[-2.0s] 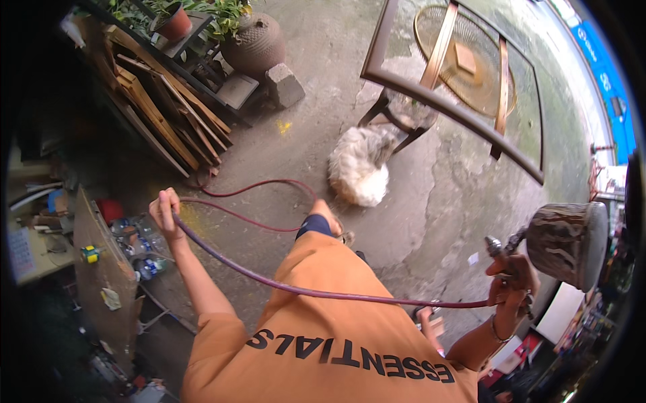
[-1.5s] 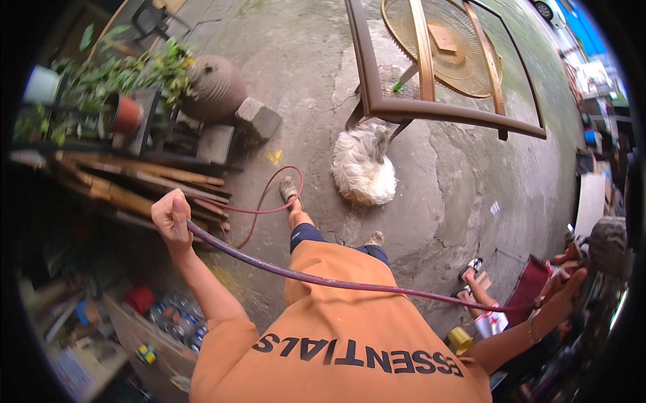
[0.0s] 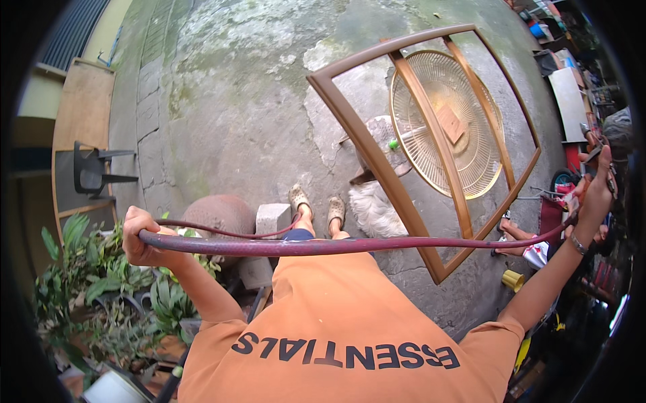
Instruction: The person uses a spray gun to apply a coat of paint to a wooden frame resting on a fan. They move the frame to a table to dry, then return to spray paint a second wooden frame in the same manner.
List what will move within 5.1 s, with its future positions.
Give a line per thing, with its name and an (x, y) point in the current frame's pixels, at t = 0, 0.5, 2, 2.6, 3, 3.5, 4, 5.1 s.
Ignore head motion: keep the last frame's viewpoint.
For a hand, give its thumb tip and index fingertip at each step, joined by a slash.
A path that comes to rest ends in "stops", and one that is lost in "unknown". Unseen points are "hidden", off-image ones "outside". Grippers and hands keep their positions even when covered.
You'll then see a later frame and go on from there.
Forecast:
metal spray gun with paint cup: (610, 143) hidden (556, 109) (539, 62) (542, 51) (550, 57) (564, 44) (499, 81)
maroon air hose: (338, 246) (345, 191) (286, 248) (363, 174) (399, 115) (396, 120) (410, 86) (261, 260)
left hand: (151, 228)/(153, 228) (149, 150)/(151, 158) (117, 140)/(131, 151) (148, 109)/(146, 126) (240, 81)/(201, 99) (222, 64)/(191, 88) (272, 66)/(224, 86) (108, 126)/(121, 134)
right hand: (603, 148)/(588, 144) (617, 136)/(601, 131) (566, 140)/(536, 148) (531, 69)/(518, 74) (532, 49)/(523, 52) (543, 56)/(531, 59) (550, 37)/(544, 41) (487, 116)/(469, 113)

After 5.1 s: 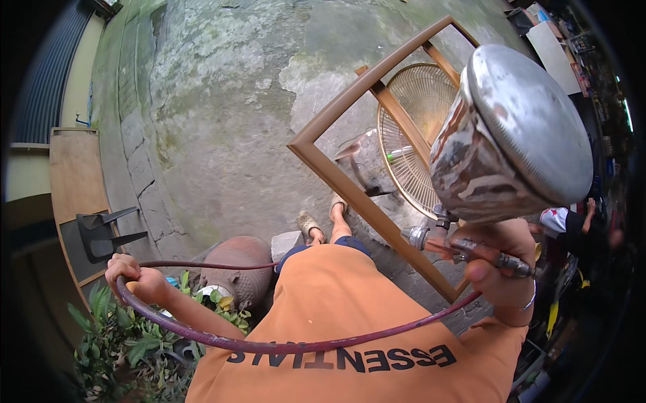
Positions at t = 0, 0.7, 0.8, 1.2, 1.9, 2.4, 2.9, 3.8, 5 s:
metal spray gun with paint cup: (495, 176) (500, 219) (494, 216) (570, 194) (534, 99) (538, 52) (545, 63) (479, 382) (486, 378)
maroon air hose: (288, 348) (282, 341) (282, 347) (314, 280) (353, 254) (403, 155) (370, 209) (284, 285) (375, 340)
brown wooden frame: (409, 146) (409, 146) (409, 146) (409, 146) (409, 146) (409, 146) (409, 146) (449, 150) (434, 165)
round fan grille turntable: (422, 136) (422, 136) (422, 136) (422, 136) (422, 136) (422, 136) (422, 136) (454, 138) (445, 160)
left hand: (123, 286)/(133, 270) (130, 298)/(133, 277) (127, 301)/(133, 279) (136, 305)/(134, 280) (152, 285)/(144, 261) (260, 239)/(212, 232) (148, 200)/(167, 221) (369, 62)/(377, 68) (325, 113)/(331, 111)
right hand: (471, 244)/(456, 215) (471, 276)/(458, 247) (456, 283)/(444, 257) (546, 203)/(534, 194) (518, 117)/(504, 115) (525, 48)/(516, 51) (538, 72)/(522, 84) (445, 386)/(450, 353) (467, 380)/(468, 362)

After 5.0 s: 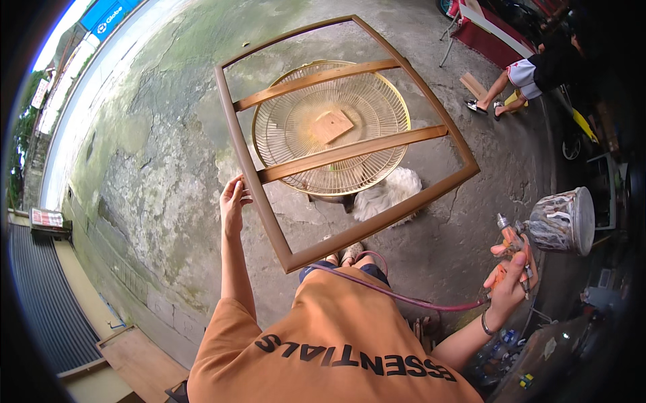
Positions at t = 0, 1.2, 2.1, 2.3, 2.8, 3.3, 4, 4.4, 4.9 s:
metal spray gun with paint cup: (543, 230) (553, 210) (548, 180) (547, 174) (549, 171) (520, 164) (351, 305) (403, 329) (327, 265)
maroon air hose: (399, 297) (467, 283) (488, 261) (487, 259) (494, 252) (461, 227) (436, 262) (463, 283) (428, 300)
brown wooden frame: (338, 136) (324, 163) (296, 212) (295, 216) (302, 215) (302, 229) stops
round fan grille turntable: (332, 126) (332, 163) (319, 214) (315, 218) (313, 215) stops
left hand: (240, 182)/(244, 176) (329, 251)/(326, 245) (378, 245)/(369, 242) (381, 230)/(372, 229) (389, 189)/(381, 191) (446, 249)/(449, 254) (387, 342)/(398, 339) (397, 360)/(407, 353) (370, 380)/(382, 375)
right hand: (523, 251)/(511, 235) (542, 224)/(532, 210) (537, 194)/(529, 180) (538, 190)/(530, 176) (541, 187)/(532, 171) (520, 189)/(497, 166) (385, 301)/(394, 269) (438, 329)/(422, 307) (373, 269)/(373, 242)

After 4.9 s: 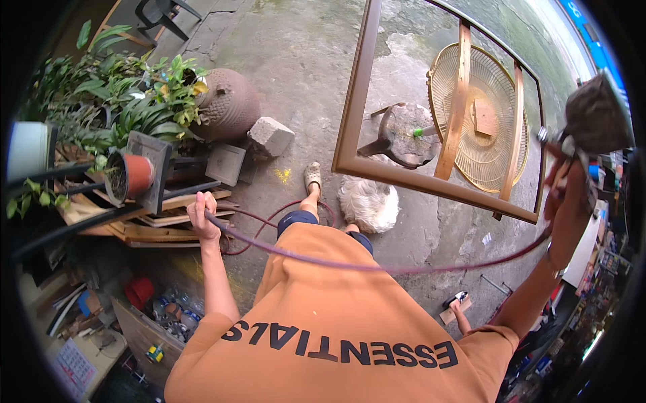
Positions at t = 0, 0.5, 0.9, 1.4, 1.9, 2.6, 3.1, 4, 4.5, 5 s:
metal spray gun with paint cup: (587, 131) (529, 84) outside outside outside (539, 87) (591, 223) (587, 90) outside outside
maroon air hose: (363, 268) (347, 271) (376, 213) (373, 169) (374, 168) (338, 262) (295, 210) (299, 16) outside outside
left hand: (197, 194)/(205, 214) (189, 171)/(197, 192) (171, 211)/(188, 231) (165, 216)/(186, 236) (162, 209)/(183, 231) (169, 140)/(182, 165) (196, 92)/(205, 83) outside outside outside
right hand: (569, 170)/(561, 173) (528, 126)/(515, 137) (493, 12)/(480, 25) outside outside (537, 129)/(524, 146) (565, 247)/(548, 251) (566, 89)/(552, 102) outside/(479, 7) outside

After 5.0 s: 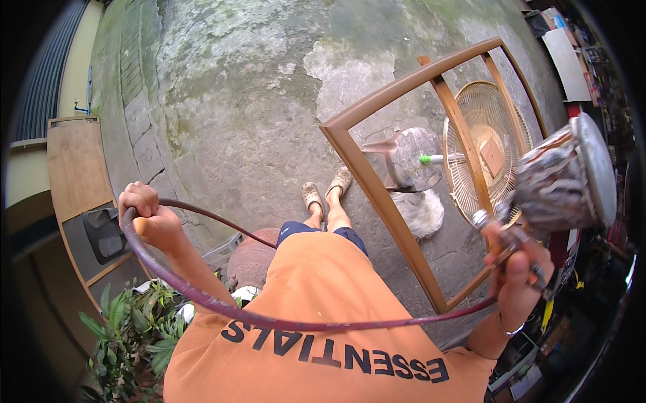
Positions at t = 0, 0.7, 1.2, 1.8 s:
metal spray gun with paint cup: (547, 196) (549, 189) (555, 115) (567, 85)
maroon air hose: (293, 326) (297, 313) (373, 239) (439, 160)
left hand: (136, 229)/(145, 211) (138, 216)/(145, 202) (183, 203)/(167, 194) (305, 188)/(246, 170)
right hand: (520, 256)/(499, 232) (526, 247)/(508, 216) (539, 132)/(529, 127) (554, 82)/(546, 82)

